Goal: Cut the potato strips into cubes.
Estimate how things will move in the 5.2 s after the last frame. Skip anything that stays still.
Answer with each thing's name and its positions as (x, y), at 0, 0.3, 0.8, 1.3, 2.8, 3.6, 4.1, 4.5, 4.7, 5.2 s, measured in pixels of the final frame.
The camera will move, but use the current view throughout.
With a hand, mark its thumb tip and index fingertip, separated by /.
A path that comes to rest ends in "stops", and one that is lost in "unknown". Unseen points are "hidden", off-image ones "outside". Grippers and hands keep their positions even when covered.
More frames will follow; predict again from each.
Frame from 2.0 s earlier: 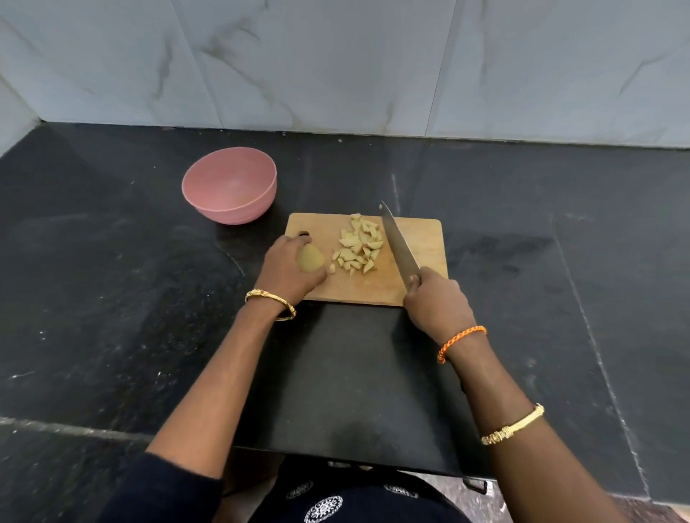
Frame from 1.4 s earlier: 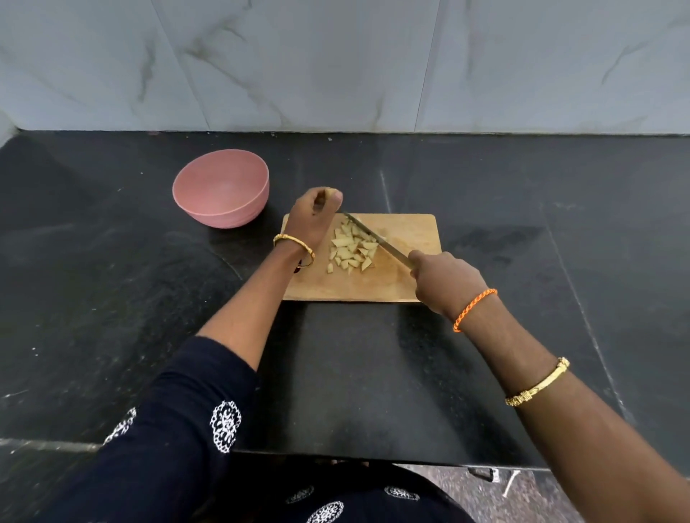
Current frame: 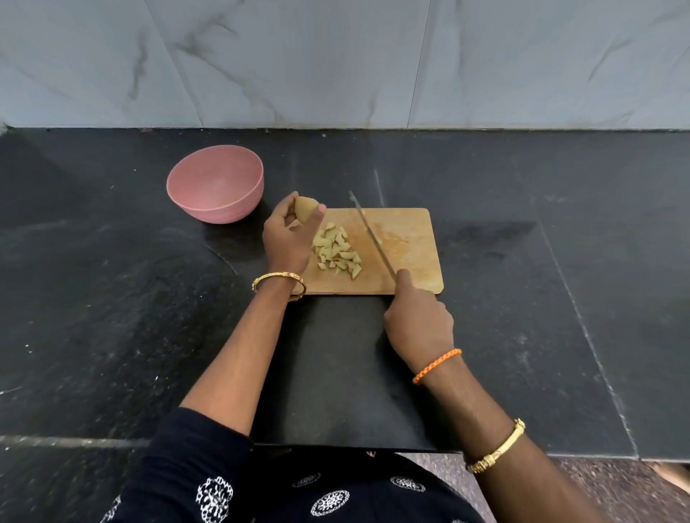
large kitchen knife with black handle: (386, 261) (441, 249) (440, 271) (425, 277) (437, 277) (428, 274) (419, 281) (417, 263) (426, 258) (418, 263)
potato half: (305, 208) (383, 231) (387, 262) (392, 257) stops
left hand: (323, 207)/(299, 197) (402, 251)/(384, 220) (395, 274)/(395, 261) (397, 264)/(385, 242) (394, 271)/(401, 242) (400, 260)/(393, 239) stops
right hand: (405, 299)/(401, 281) (446, 278)/(444, 286) (450, 296)/(447, 310) (433, 286)/(430, 307) (445, 290)/(443, 312) (434, 288)/(433, 304) (428, 302)/(430, 306) (423, 282)/(425, 288) (430, 275)/(431, 288) (425, 281)/(427, 287)

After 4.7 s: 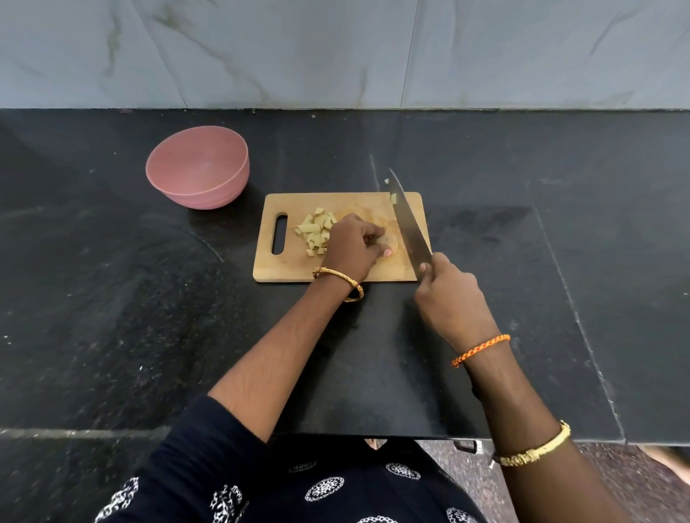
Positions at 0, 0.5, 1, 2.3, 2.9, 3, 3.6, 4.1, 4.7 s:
large kitchen knife with black handle: (416, 244) (408, 249) (406, 265) (414, 246) (402, 251) (401, 253) (404, 249) (410, 268) (405, 252)
right hand: (420, 261)/(422, 275) (415, 268)/(417, 273) (414, 291)/(418, 294) (420, 266)/(425, 280) (408, 275)/(414, 275) (409, 276)/(414, 278) (412, 268)/(416, 275) (419, 286)/(423, 296) (413, 271)/(415, 278)

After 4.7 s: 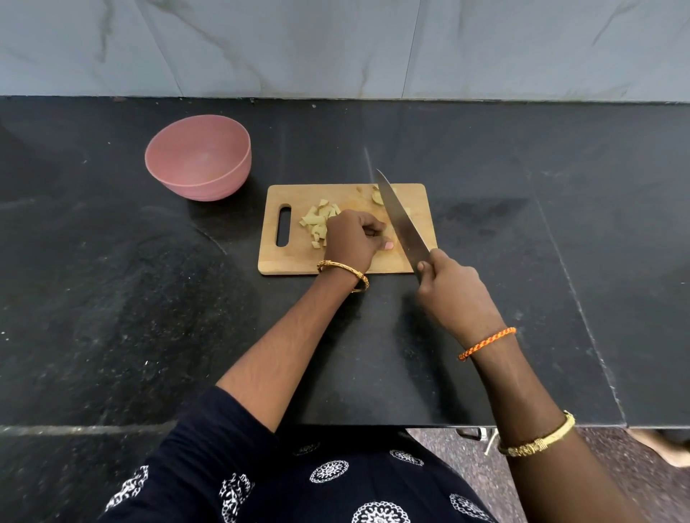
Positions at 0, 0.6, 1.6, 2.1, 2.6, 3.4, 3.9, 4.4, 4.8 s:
large kitchen knife with black handle: (413, 244) (397, 239) (406, 252) (412, 246) (410, 247) (425, 282) (402, 238) (405, 265) (404, 248)
left hand: (392, 245)/(381, 226) (389, 243)/(381, 224) (390, 246)/(381, 229) (386, 243)/(380, 227) (386, 242)/(380, 226) (384, 241)/(379, 226) (387, 242)/(378, 232) (378, 243)/(377, 236) (382, 244)/(377, 234)
right hand: (420, 262)/(422, 269) (405, 268)/(407, 258) (416, 271)/(422, 281) (420, 265)/(423, 273) (418, 267)/(424, 275) (440, 303)/(447, 313) (411, 256)/(413, 261) (419, 293)/(421, 293) (413, 268)/(419, 275)

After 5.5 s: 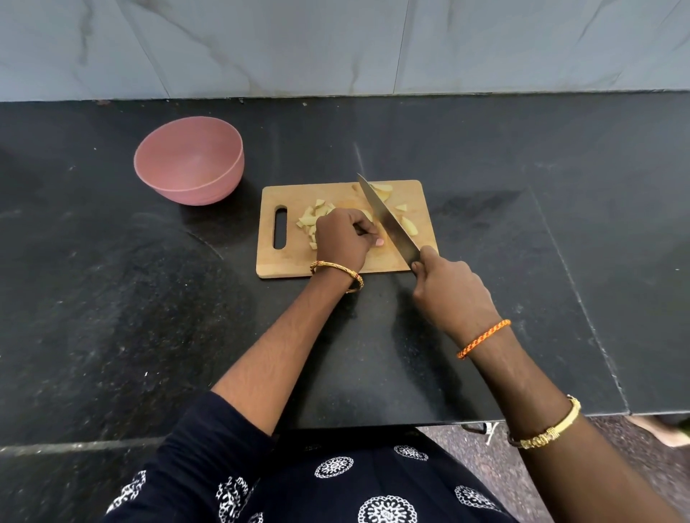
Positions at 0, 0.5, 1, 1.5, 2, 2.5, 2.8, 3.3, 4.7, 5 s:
large kitchen knife with black handle: (402, 242) (394, 240) (424, 237) (424, 246) (414, 260) (416, 261) (418, 263) (420, 264) (417, 268) (411, 264)
potato half: (375, 233) (375, 234) (378, 233) (383, 244) (383, 247) (388, 243) (393, 243) (391, 242) (385, 250) (385, 247)
left hand: (380, 240)/(374, 231) (378, 245)/(372, 235) (378, 238)/(381, 221) (395, 230)/(369, 232) (382, 233)/(384, 233) (395, 248)/(386, 235) (401, 248)/(391, 238) (394, 247)/(391, 230) (387, 245)/(381, 241) (385, 245)/(380, 247)
right hand: (413, 262)/(419, 269) (404, 259)/(408, 263) (435, 259)/(439, 274) (431, 264)/(431, 279) (419, 279)/(420, 293) (422, 279)/(422, 295) (424, 279)/(419, 291) (424, 280)/(420, 296) (427, 288)/(429, 301) (421, 281)/(425, 290)

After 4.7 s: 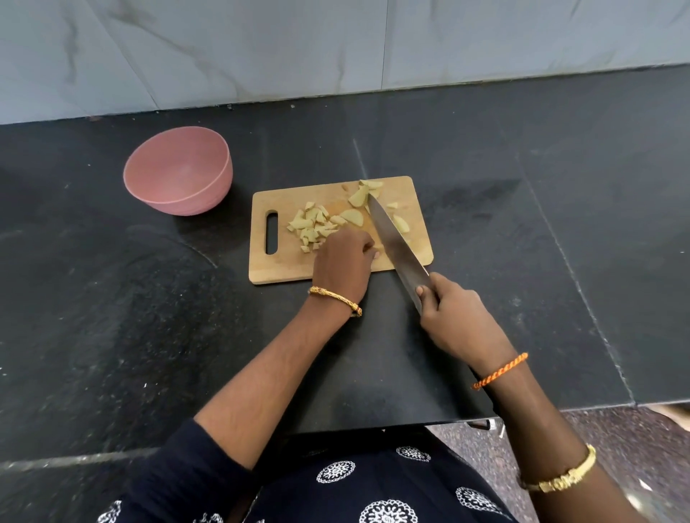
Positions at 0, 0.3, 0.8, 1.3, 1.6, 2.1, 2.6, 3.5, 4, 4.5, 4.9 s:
large kitchen knife with black handle: (409, 266) (402, 262) (406, 261) (403, 266) (391, 263) (386, 264) (397, 224) (385, 241) (395, 254) (390, 247) (383, 252)
left hand: (377, 244)/(372, 241) (375, 245)/(372, 246) (368, 245)/(369, 244) (364, 244)/(367, 243) (358, 246)/(363, 245) (362, 243)/(361, 247) (353, 216)/(360, 199) (357, 225)/(358, 222) (356, 228)/(356, 226) (353, 229)/(339, 202) (348, 226)/(335, 202)
right hand: (419, 286)/(423, 299) (413, 279)/(418, 288) (418, 284)/(424, 293) (416, 285)/(423, 296) (404, 281)/(410, 290) (399, 283)/(405, 288) (408, 238)/(415, 253) (395, 255)/(395, 267) (411, 274)/(413, 274) (405, 265)/(396, 232) (403, 269)/(388, 228)

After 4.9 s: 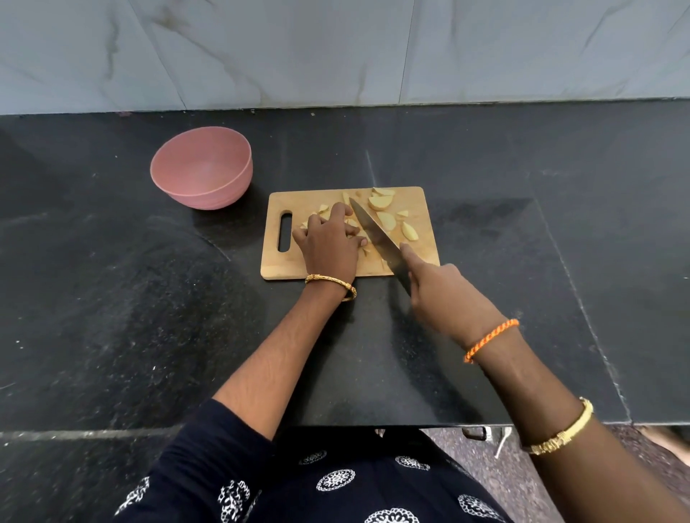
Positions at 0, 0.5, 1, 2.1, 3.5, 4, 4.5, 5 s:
large kitchen knife with black handle: (392, 257) (394, 260) (394, 267) (413, 242) (397, 247) (396, 250) (421, 250) (426, 236)
left hand: (359, 230)/(349, 206) (361, 231)/(339, 205) (357, 230)/(332, 198) (378, 232)/(378, 228) (369, 230)/(368, 225) (377, 228)/(368, 223) (368, 214)/(362, 217) (383, 208)/(380, 199)
right hand: (411, 274)/(399, 233) (412, 272)/(401, 239) (415, 292)/(400, 250) (425, 251)/(420, 263) (410, 256)/(410, 264) (411, 274)/(414, 270) (437, 264)/(439, 272) (440, 248)/(439, 260)

